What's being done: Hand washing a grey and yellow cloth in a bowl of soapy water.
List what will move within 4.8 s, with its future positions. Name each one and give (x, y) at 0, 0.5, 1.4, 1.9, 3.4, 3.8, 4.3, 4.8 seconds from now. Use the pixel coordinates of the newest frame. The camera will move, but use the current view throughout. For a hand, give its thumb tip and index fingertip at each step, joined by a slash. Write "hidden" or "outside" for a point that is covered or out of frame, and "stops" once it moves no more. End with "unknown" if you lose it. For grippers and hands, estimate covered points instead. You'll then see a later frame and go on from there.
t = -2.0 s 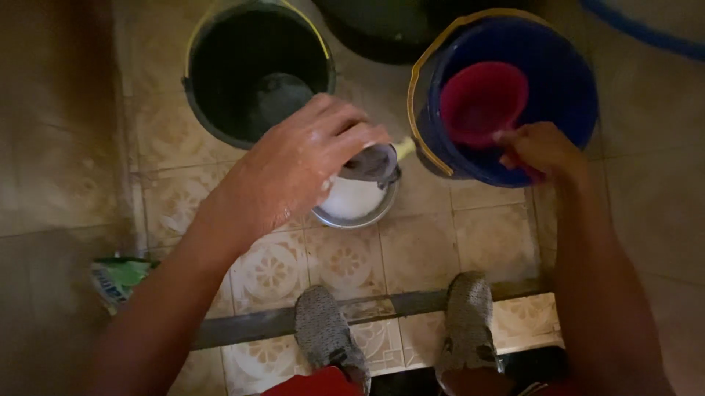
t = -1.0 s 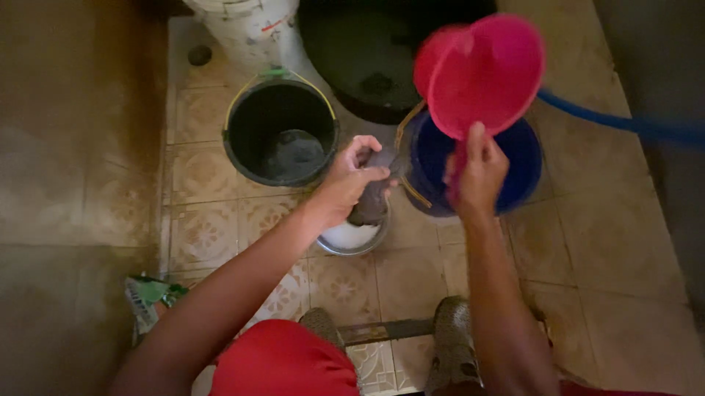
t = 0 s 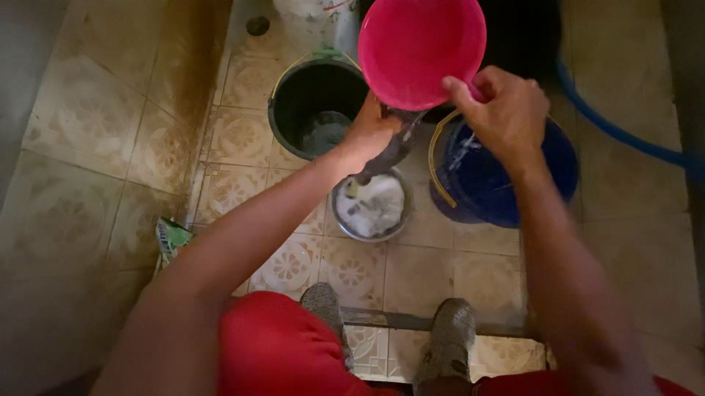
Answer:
grey and yellow cloth: (390, 148) (399, 155) (399, 159) (386, 173) (395, 177) (412, 149) (405, 161) (410, 128)
pink plastic water dipper: (422, 51) (434, 46) (410, 59) (397, 73) (499, 180) stops
left hand: (402, 120)/(397, 87) (404, 123)/(391, 88) (413, 134)/(414, 107) (399, 129)/(407, 113) (449, 145)/(422, 110) (418, 164)/(418, 106) (426, 175)/(426, 109) (413, 149)/(405, 118)
right hand: (447, 82)/(472, 92) (450, 80)/(456, 79) (426, 91)/(414, 93) (402, 97)/(395, 91) (433, 157)/(420, 111) (425, 164)/(422, 136) (424, 169)/(426, 133) (429, 118)/(442, 83)

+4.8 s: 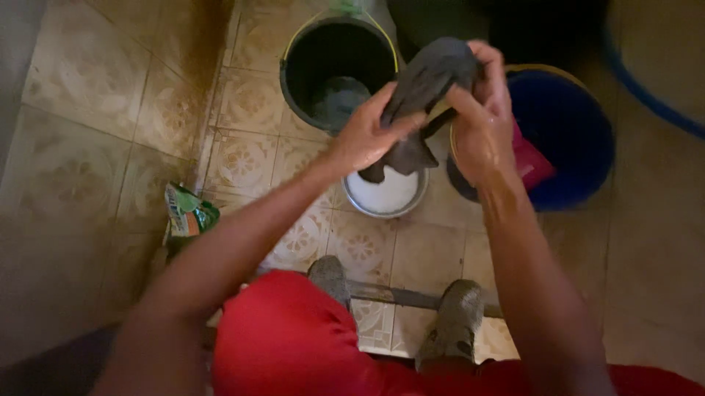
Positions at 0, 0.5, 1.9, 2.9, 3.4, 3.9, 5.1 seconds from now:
grey and yellow cloth: (424, 99) (397, 93) (383, 98) (401, 147) (391, 99) (412, 121) (403, 149)
left hand: (425, 122)/(418, 87) (418, 115)/(416, 89) (403, 98)/(394, 94) (400, 140)/(410, 114) (411, 100)/(408, 114) (410, 147)/(410, 126) (435, 106)/(437, 140)
right hand: (446, 88)/(464, 46) (421, 85)/(416, 42) (422, 103)/(418, 90) (392, 177)/(404, 176) (406, 85)/(393, 60) (442, 121)/(427, 94) (447, 113)/(433, 83)

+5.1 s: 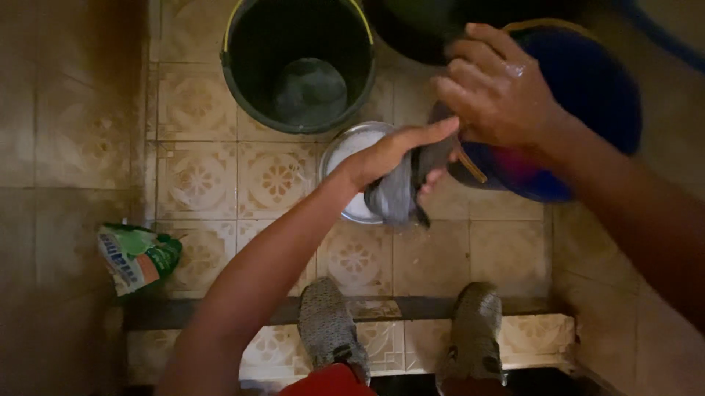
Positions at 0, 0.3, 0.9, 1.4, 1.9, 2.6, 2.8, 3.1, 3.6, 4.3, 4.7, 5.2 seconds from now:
grey and yellow cloth: (408, 176) (434, 165) (421, 149) (440, 178) (433, 198) (434, 197) (395, 162) (351, 116) (339, 103) (335, 95) (326, 90) (305, 62)
stainless steel bowl: (368, 173) (368, 173) (368, 173) (368, 173) (368, 173) (368, 173) (368, 173) (368, 173) (348, 173) (349, 166) (354, 150) (356, 128)
left hand: (450, 124)/(450, 160) (426, 180)/(426, 144) (444, 127)/(435, 117) (444, 115)/(462, 188) (414, 204)/(432, 162) (409, 160)/(435, 137) (373, 167)/(390, 132) (336, 144)/(317, 100) (326, 138)/(306, 84) (325, 130)/(300, 83) (321, 121)/(291, 74) (305, 99)/(261, 57)
right hand: (458, 119)/(441, 85) (452, 184)/(463, 169) (434, 113)/(420, 128) (426, 117)/(423, 100) (442, 214)/(447, 202) (439, 171)/(412, 188) (419, 151)/(410, 149) (361, 185)/(365, 160) (382, 190)/(376, 173) (407, 176)/(413, 150) (414, 175)/(421, 127) (426, 143)/(436, 114)

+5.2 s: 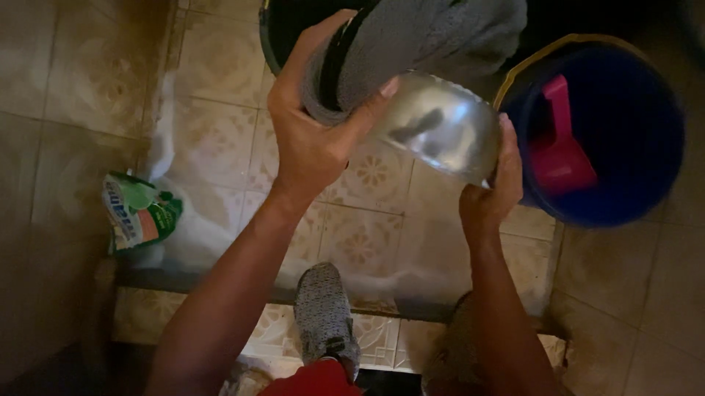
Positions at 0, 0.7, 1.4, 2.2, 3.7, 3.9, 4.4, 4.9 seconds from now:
grey and yellow cloth: (408, 46) (412, 137) (402, 173) (414, 178) (437, 119) (439, 114) (429, 138) (430, 127)
pink plastic water dipper: (561, 154) (561, 154) (561, 154) (610, 126) (485, 48) (495, 46) (502, 59) (682, 87)
stainless steel bowl: (436, 126) (401, 183) (399, 169) stops
left hand: (394, 88)/(361, 32) (417, 161)/(402, 127) (414, 177)/(400, 148) (418, 182)/(412, 157) (465, 143)/(440, 93) (453, 127)/(435, 78) (455, 120)/(437, 92) (440, 100)/(412, 92)
right hand: (485, 150)/(508, 122) (430, 197)/(438, 181) (624, 102)/(612, 104) (620, 171)/(649, 139) (493, 95)/(522, 97) (510, 91)/(547, 101) (483, 106)/(482, 99) (602, 91)/(595, 86)

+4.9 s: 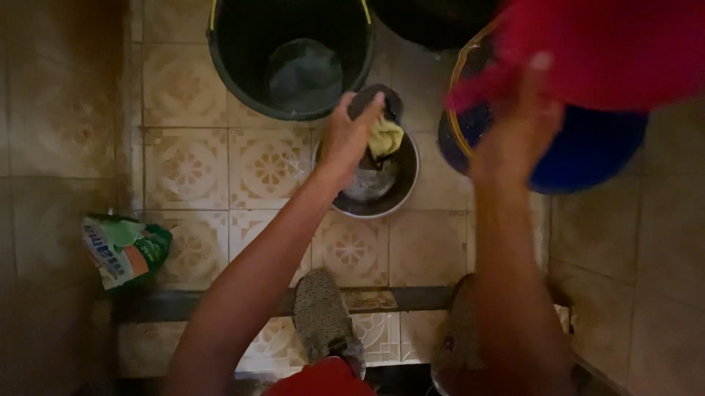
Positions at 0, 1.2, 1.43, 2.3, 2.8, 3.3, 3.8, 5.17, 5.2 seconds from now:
grey and yellow cloth: (378, 123) (396, 110) (364, 97) (159, 238) (205, 183) (178, 205) (194, 174) (204, 163) (212, 160)
pink plastic water dipper: (595, 53) (505, 115) stops
left hand: (380, 97)/(357, 92) (378, 130)/(356, 103) (337, 125)/(313, 103) (112, 172)/(190, 210) (201, 189)/(194, 184) (181, 167)/(183, 197) (213, 198)/(203, 156) (201, 182)/(181, 161) (201, 180)/(184, 158)
right hand: (524, 67)/(523, 62) (435, 105)/(439, 79) (409, 109)/(410, 59) (155, 167)/(73, 163) (242, 188)/(229, 171) (181, 201)/(171, 177) (220, 147)/(194, 135) (230, 152)/(222, 136) (236, 158)/(237, 143)

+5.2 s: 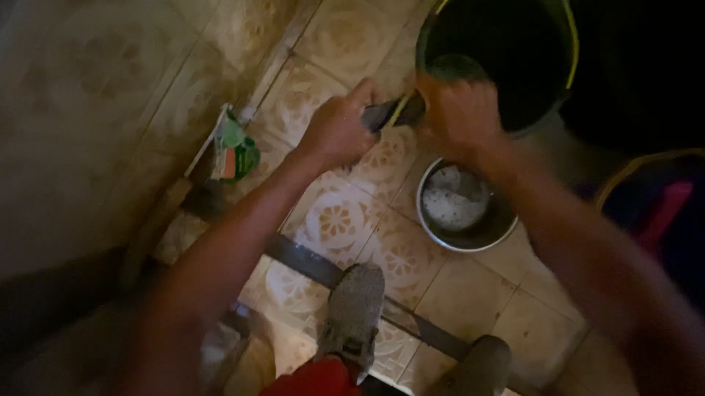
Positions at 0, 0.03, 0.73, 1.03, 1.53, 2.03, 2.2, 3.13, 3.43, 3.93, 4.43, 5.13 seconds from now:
grey and yellow cloth: (391, 113) (394, 115) (315, 72) (327, 97) (332, 107) (330, 120) (328, 125) (351, 134) (340, 129) (335, 118) (336, 123) (412, 148)
stainless steel bowl: (467, 202) (467, 202) (467, 202) (467, 202) (467, 202) (467, 202) (467, 202) (456, 192) (488, 194) (554, 203) (467, 208) (452, 213)
left hand: (377, 127)/(375, 100) (372, 124)/(373, 98) (351, 59)/(350, 60) (374, 94)/(379, 111) (380, 120)/(383, 125) (338, 102)/(348, 120) (365, 120)/(376, 130) (364, 112)/(368, 136) (358, 109)/(362, 121) (342, 93)/(351, 105) (295, 97)/(332, 85) (414, 127)/(431, 142)
right hand: (418, 118)/(423, 101) (415, 126)/(424, 113) (447, 118)/(408, 113) (406, 124)/(386, 118) (381, 134)/(368, 133) (380, 139)/(376, 125) (381, 139)/(378, 131) (479, 233)/(477, 229) (502, 238)/(497, 252) (593, 238)/(643, 238) (529, 234)/(540, 207) (485, 236)/(498, 230)

